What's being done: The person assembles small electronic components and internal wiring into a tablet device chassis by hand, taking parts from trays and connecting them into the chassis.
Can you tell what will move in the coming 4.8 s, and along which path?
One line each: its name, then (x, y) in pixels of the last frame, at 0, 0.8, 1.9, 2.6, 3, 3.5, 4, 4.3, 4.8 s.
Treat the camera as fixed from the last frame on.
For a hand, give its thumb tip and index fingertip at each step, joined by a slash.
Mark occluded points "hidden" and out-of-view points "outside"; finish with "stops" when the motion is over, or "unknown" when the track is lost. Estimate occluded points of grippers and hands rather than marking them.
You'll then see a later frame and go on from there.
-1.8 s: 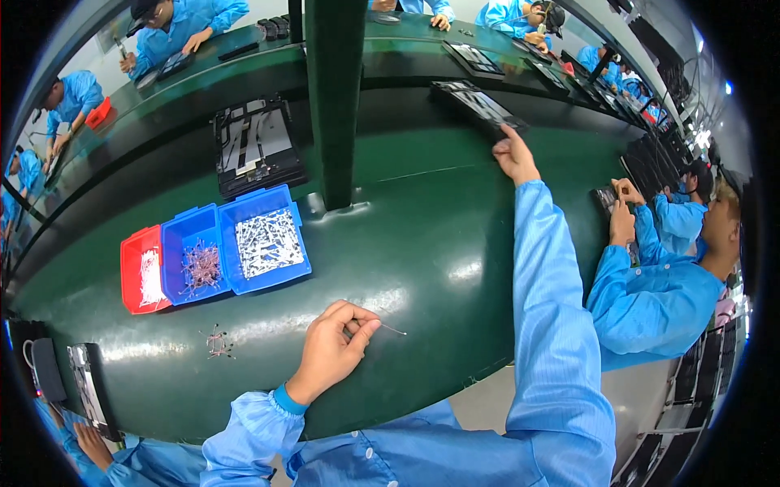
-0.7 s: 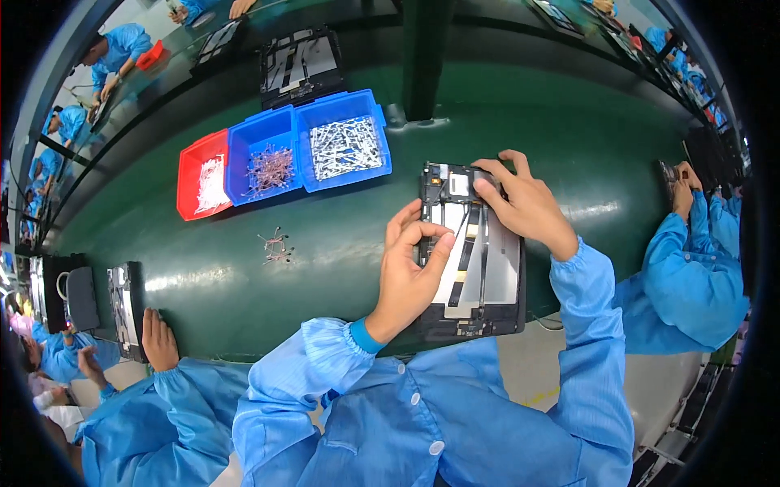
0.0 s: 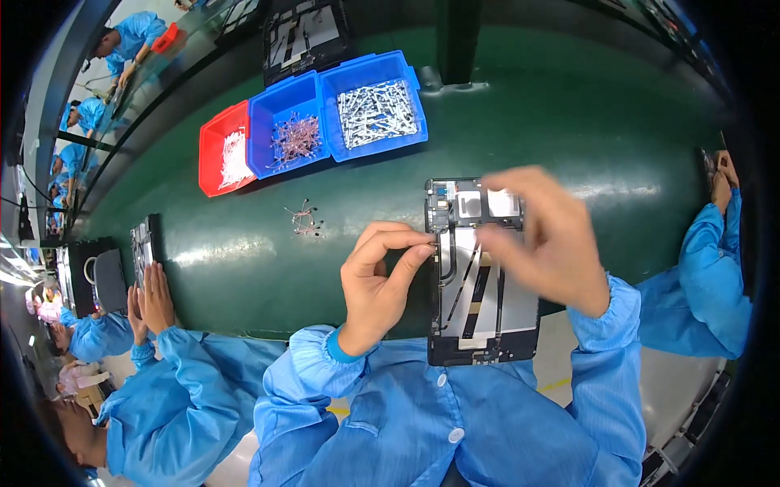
left hand: (427, 249)/(427, 240) (418, 238)/(414, 222) (421, 236)/(415, 237) (418, 241)/(414, 237) (433, 234)/(420, 228) (428, 209)/(415, 214) (416, 190)/(404, 194) (404, 182)/(395, 187) (398, 179)/(402, 185)
right hand: (491, 223)/(504, 178) (452, 242)/(455, 236) (452, 248)/(458, 243) (456, 248)/(458, 242) (464, 239)/(469, 234) (387, 121)/(388, 120) (377, 121)/(372, 118) (372, 111)/(369, 107) (416, 193)/(418, 194)

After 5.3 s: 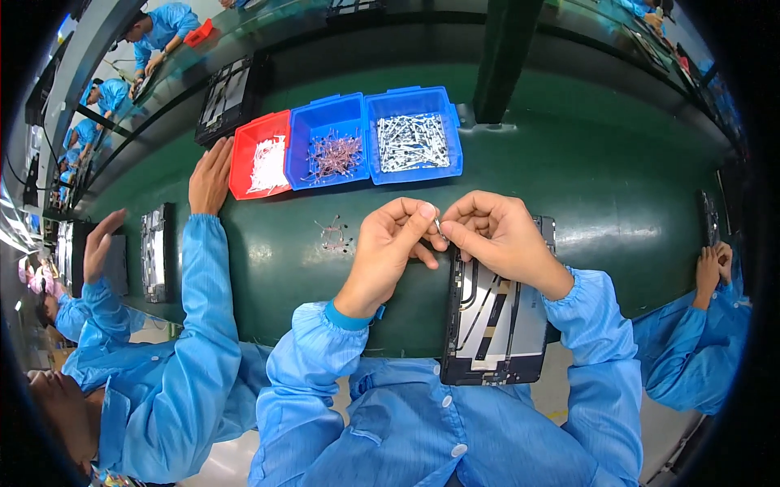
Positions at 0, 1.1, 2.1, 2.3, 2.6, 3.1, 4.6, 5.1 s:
black open tablet chassis: (498, 304) (498, 304) (495, 152) (483, 154) (480, 153) (489, 155) (515, 164) (517, 160)
small white flex strip: (439, 226) (528, 238) (615, 209) (553, 211) (545, 212) (545, 215) (561, 225) (561, 221)
left hand: (429, 208)/(438, 216) (327, 211)/(325, 193) (500, 208)/(501, 193) (501, 219)/(500, 197) (499, 219)/(496, 197) (506, 219)/(503, 197) (509, 219)/(504, 161) (515, 218)/(504, 157)
right hand: (447, 228)/(446, 228) (530, 233)/(533, 234) (623, 210)/(622, 203) (563, 210)/(563, 204) (552, 211)/(552, 209) (549, 218)/(554, 217) (568, 221)/(575, 183) (565, 237)/(575, 179)

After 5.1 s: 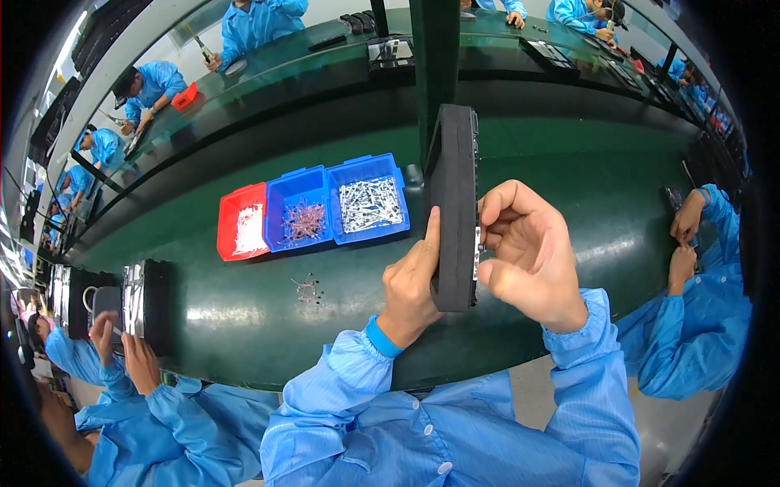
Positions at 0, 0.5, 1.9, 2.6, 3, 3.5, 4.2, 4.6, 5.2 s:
black open tablet chassis: (455, 208) (459, 209) (569, 214) stops
thin wire with small component: hidden hidden hidden (310, 303) (313, 300) (310, 299) (420, 275) (411, 265) (421, 274)
left hand: (460, 259)/(437, 208) (459, 260)/(437, 210) (374, 339)/(374, 322) (304, 310)/(296, 295) (305, 306)/(300, 300) (300, 300)/(297, 296) (408, 264)/(405, 257) (404, 270)/(401, 261) (413, 279)/(414, 268)
right hand: (483, 265)/(485, 217) (486, 258)/(487, 212) (620, 243)/(611, 246) (545, 314)/(546, 311) (534, 299)/(534, 298) (524, 301)/(524, 299) (426, 267)/(424, 256) (422, 275)/(420, 259) (428, 277)/(433, 269)

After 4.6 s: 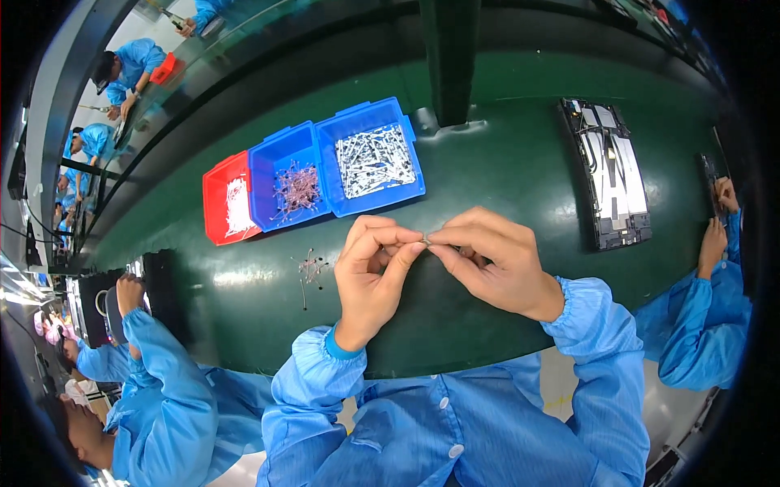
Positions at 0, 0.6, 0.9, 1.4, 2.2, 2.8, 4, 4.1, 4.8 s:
thin wire with small component: (427, 241) (438, 251) (440, 245) (429, 240) (444, 250) (442, 243) (450, 239) (450, 240) hidden
left hand: (418, 246)/(414, 236) (429, 257)/(430, 245) (435, 255)/(437, 237) (407, 235)/(410, 229) (432, 256)/(436, 242) (426, 249)/(426, 241) stops
right hand: (440, 256)/(437, 239) (447, 256)/(453, 250) (449, 251)/(456, 244) (454, 254)/(458, 247) (450, 257)/(456, 251) (461, 250)/(466, 243) (464, 195)/(466, 201) stops

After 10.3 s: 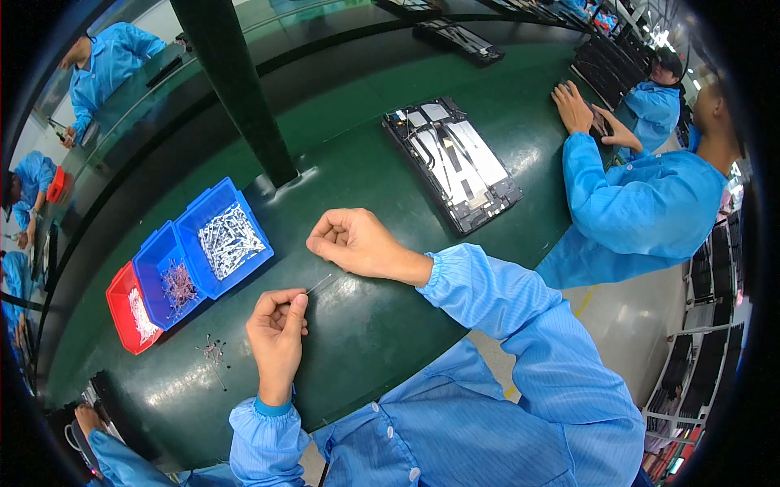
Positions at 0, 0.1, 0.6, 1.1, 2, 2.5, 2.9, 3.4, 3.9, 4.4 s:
black open tablet chassis: (459, 40) (459, 40) (459, 40) (459, 40) (424, 45) (400, 38) (398, 260) (371, 307) (358, 353) (358, 353)
thin wire with small component: (318, 284) (317, 283) (316, 283) (320, 284) (370, 254) (375, 246) (312, 255) (366, 295) (329, 349) (319, 359)
left hand: (303, 296)/(302, 295) (302, 296)/(301, 295) (300, 295)/(300, 293) (305, 295)/(304, 294) (357, 262)/(354, 263) (358, 259)/(355, 259) (301, 278)/(300, 272) (359, 311)/(354, 305) (319, 362)/(315, 356) (315, 366)/(309, 359)
right hand: (312, 244)/(316, 246) (315, 232)/(320, 236) (375, 158)/(374, 155) (384, 162)/(383, 159) (456, 48)/(458, 51) (433, 28)/(449, 47) (451, 320)/(444, 316) (425, 245)/(426, 224) (391, 323)/(386, 275) (331, 365)/(326, 356)

